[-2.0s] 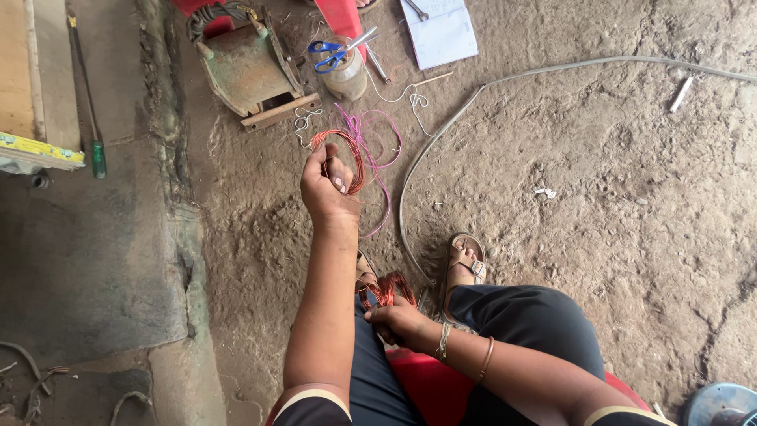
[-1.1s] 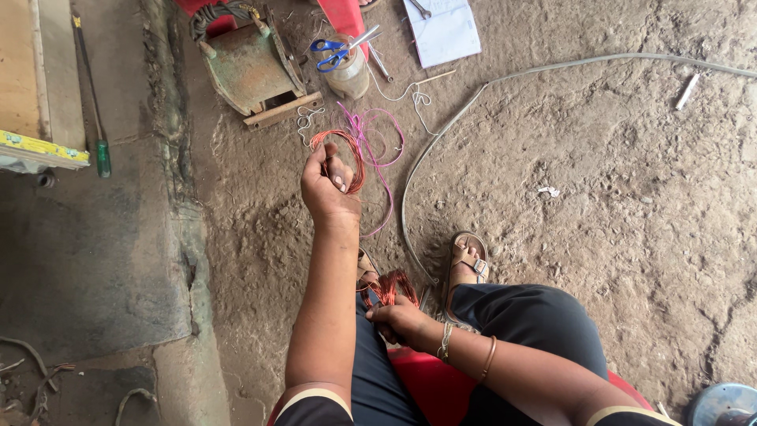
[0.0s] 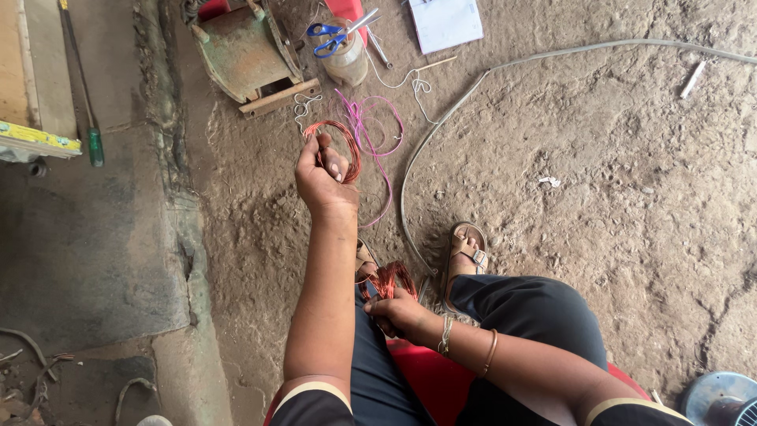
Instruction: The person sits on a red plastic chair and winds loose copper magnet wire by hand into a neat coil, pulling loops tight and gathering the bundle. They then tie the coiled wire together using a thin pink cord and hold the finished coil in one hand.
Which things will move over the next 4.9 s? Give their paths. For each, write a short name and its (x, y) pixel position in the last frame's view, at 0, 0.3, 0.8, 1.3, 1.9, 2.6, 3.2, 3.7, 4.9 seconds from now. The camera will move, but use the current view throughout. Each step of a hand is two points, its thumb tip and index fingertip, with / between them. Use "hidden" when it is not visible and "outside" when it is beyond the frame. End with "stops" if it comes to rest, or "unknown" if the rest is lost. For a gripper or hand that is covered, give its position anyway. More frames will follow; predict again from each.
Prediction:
thin loop of loose copper wire: (332, 150) (334, 148) (338, 145) (340, 140) (344, 142) stops
left hand: (309, 136)/(325, 139) (310, 132)/(323, 132) (314, 132)/(329, 129) (317, 130)/(333, 127) (320, 134)/(336, 129) (318, 134)/(336, 128) (323, 133)/(338, 129) stops

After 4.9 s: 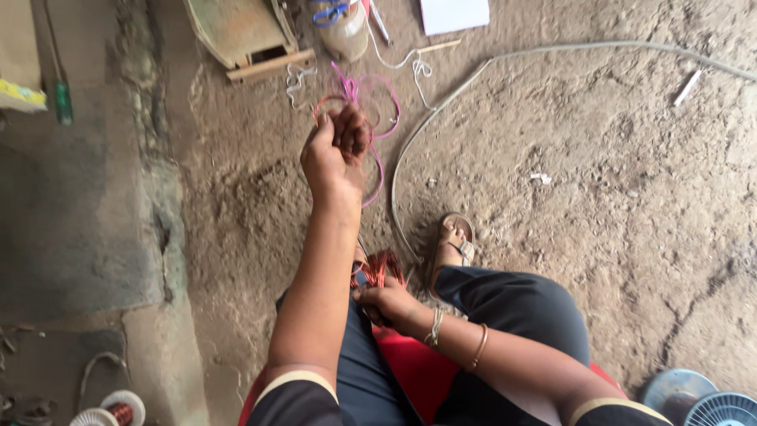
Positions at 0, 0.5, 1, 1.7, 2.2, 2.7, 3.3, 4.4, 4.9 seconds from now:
bundle of copper wire coils: (378, 273) (377, 273) (377, 273) (376, 274) (379, 273) (379, 274) (382, 268) (463, 211) (483, 211)
left hand: (320, 112)/(335, 106) (315, 114)/(331, 106) (316, 110)/(332, 104) (318, 113)/(331, 108) (324, 113)/(337, 106) (329, 113)/(341, 105) (346, 108)/(357, 104) (390, 114)/(397, 116) (399, 134)/(409, 148)
right hand: (355, 294)/(364, 304) (354, 293)/(361, 300) (352, 293)/(361, 300) (353, 296)/(362, 304) (357, 297)/(364, 305) (357, 297)/(367, 306) (364, 286)/(366, 294) (468, 209)/(446, 207) (500, 202)/(478, 210)

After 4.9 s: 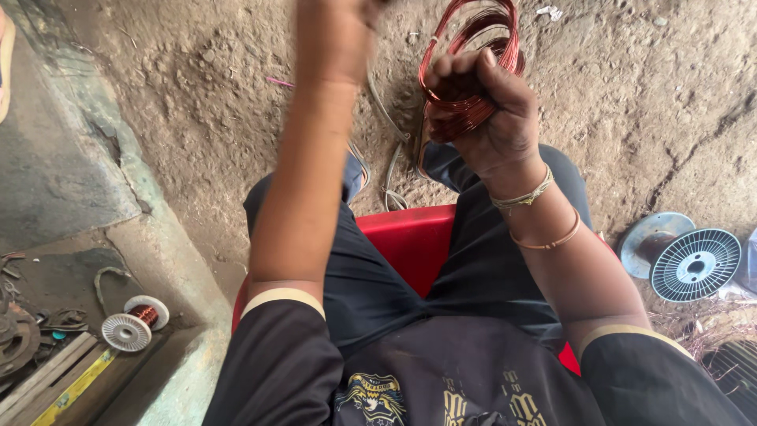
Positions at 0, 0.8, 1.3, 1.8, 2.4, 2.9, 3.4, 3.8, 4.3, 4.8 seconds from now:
bundle of copper wire coils: (472, 71) outside (480, 5) outside outside outside outside outside outside outside
left hand: outside (433, 12)/outside outside unknown
right hand: (494, 55)/(466, 70) outside outside unknown

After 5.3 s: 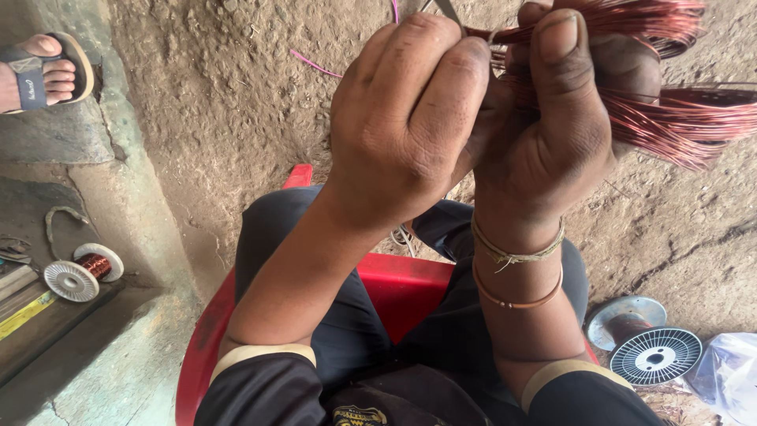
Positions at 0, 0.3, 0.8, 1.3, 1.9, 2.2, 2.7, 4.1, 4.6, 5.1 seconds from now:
bundle of copper wire coils: (633, 85) (631, 84) (627, 86) (627, 87) (629, 89) (627, 90) (618, 89) (527, 57) (518, 77) (536, 98)
left hand: (481, 83)/(480, 37) (478, 69)/(474, 44) (475, 72)/(469, 52) (476, 70)/(468, 54) (470, 67)/(463, 64) (472, 67)/(461, 65) (460, 63)/(457, 59) (491, 6)/(493, 50) outside/(437, 16) unknown
right hand: (573, 34)/(561, 58) (576, 20)/(555, 54) (565, 26)/(539, 50) (563, 27)/(540, 53) (559, 28)/(538, 52) (554, 32)/(535, 53) (537, 37)/(522, 50) (495, 78)/(474, 104) (512, 68)/(474, 88) (593, 63)/(554, 69)

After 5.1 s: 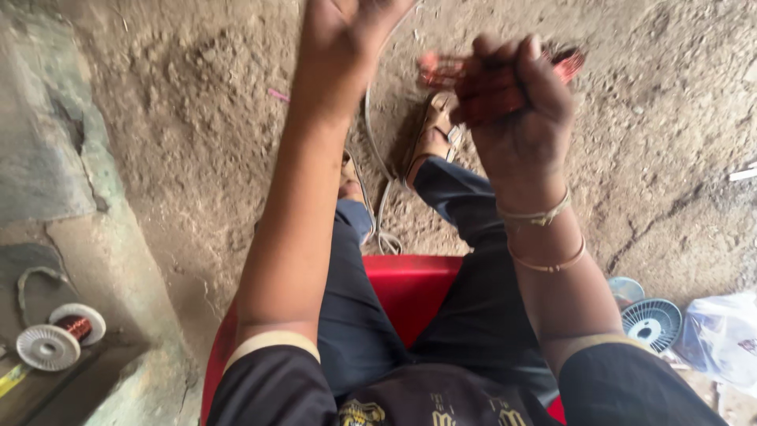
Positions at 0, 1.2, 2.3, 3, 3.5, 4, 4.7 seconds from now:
bundle of copper wire coils: (499, 83) (429, 93) (428, 95) (435, 95) (496, 59) (543, 48) (539, 50)
right hand: (538, 49)/(509, 57) (416, 83)/(399, 96) (410, 87)/(397, 98) (412, 84)/(392, 97) (490, 39)/(457, 32) (568, 14)/outside (559, 19)/(541, 4)

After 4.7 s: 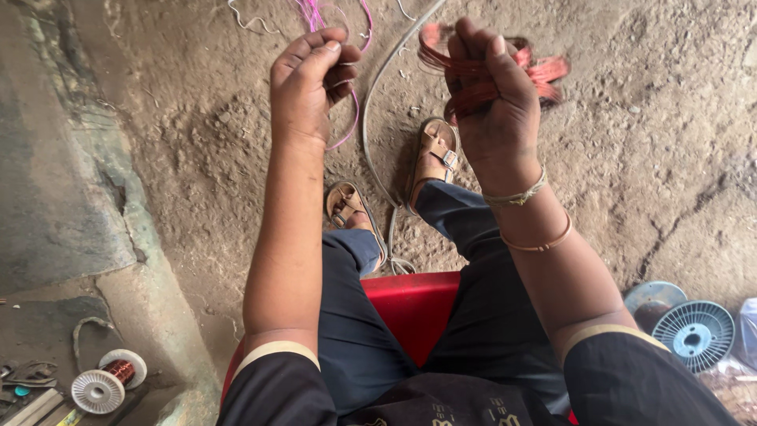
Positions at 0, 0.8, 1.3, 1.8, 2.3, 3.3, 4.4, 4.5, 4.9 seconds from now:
right hand: (502, 45)/(484, 36) (504, 46)/(484, 36) (504, 45)/(485, 35) (505, 44)/(485, 35) (501, 47)/(482, 37) (483, 52)/(463, 44) (482, 51)/(464, 41) stops

